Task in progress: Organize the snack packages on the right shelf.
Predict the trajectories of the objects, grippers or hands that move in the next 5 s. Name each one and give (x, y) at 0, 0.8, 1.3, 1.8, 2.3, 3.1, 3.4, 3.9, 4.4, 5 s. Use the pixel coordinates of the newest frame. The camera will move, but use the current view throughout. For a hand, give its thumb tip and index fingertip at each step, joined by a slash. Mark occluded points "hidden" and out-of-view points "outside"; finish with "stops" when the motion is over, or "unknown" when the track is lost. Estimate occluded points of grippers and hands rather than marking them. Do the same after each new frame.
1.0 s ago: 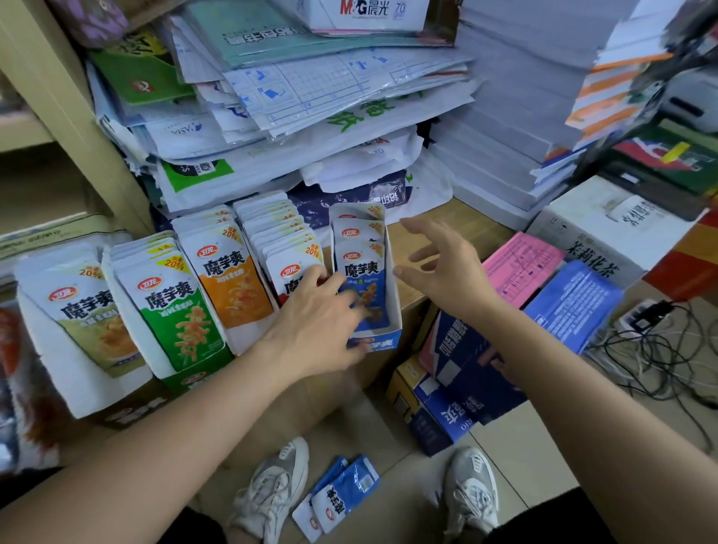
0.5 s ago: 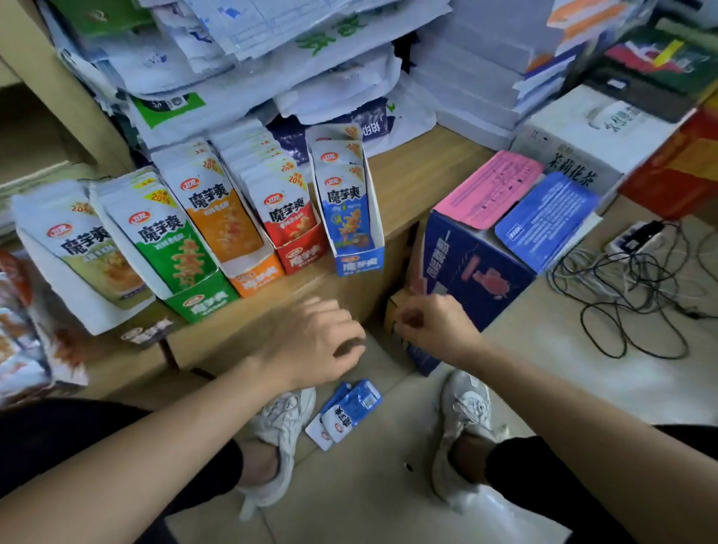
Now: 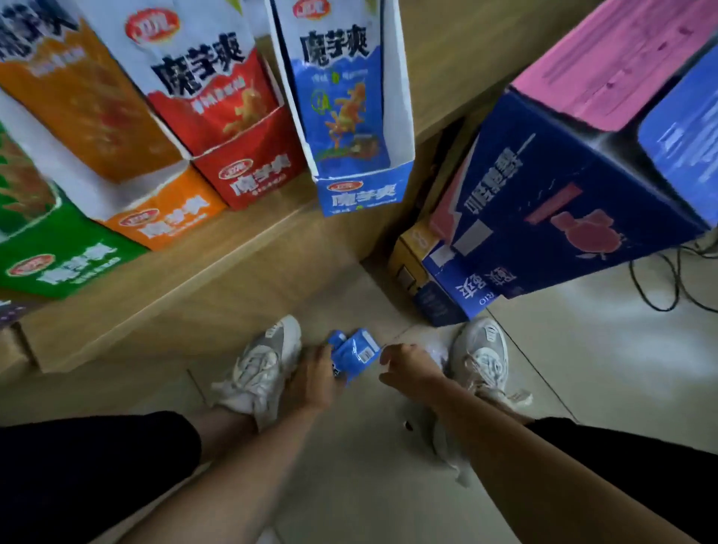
blue and white snack packet: (350, 358) (364, 370) (336, 389) (370, 109) outside (338, 6) (335, 53) (335, 41) (349, 84) (349, 84)
blue and white snack packet: (334, 342) (357, 391) (444, 329) (619, 47) outside outside outside hidden hidden outside
left hand: (348, 378)/(334, 349) (362, 398)/(363, 373) (314, 389)/(327, 391) outside/(294, 38) outside outside outside outside outside outside
right hand: (382, 377)/(381, 361) (398, 355)/(374, 336) (457, 342)/(468, 354) (590, 55)/(495, 80) outside outside outside outside outside outside

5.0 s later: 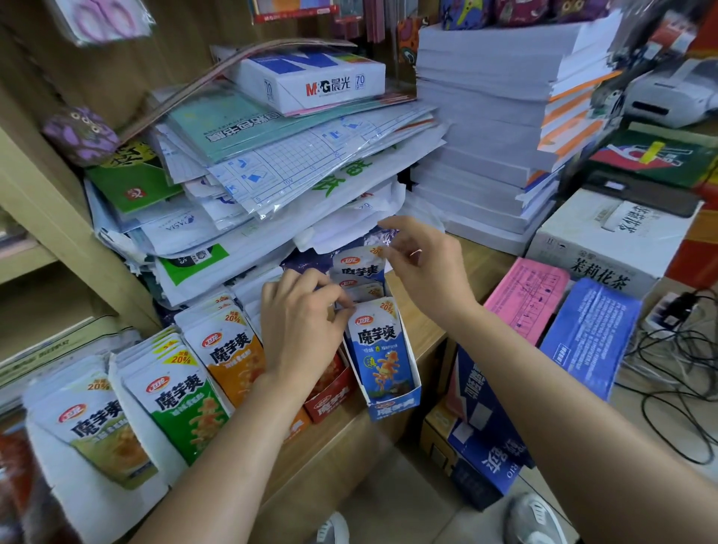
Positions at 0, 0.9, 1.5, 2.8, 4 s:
blue and white snack packet: (380, 349) (379, 349) (370, 327) (369, 325) (363, 317)
blue snack display box: (381, 354) (381, 354) (381, 354) (375, 339) (368, 330)
left hand: (351, 305)/(344, 302) (359, 306)/(357, 291) (354, 295)/(353, 274) (350, 289)/(350, 250) (320, 432)/(316, 394)
right hand: (386, 247)/(380, 226) (383, 311)/(385, 290) (375, 311)/(379, 278) (378, 310)/(378, 282) (379, 375)/(386, 327)

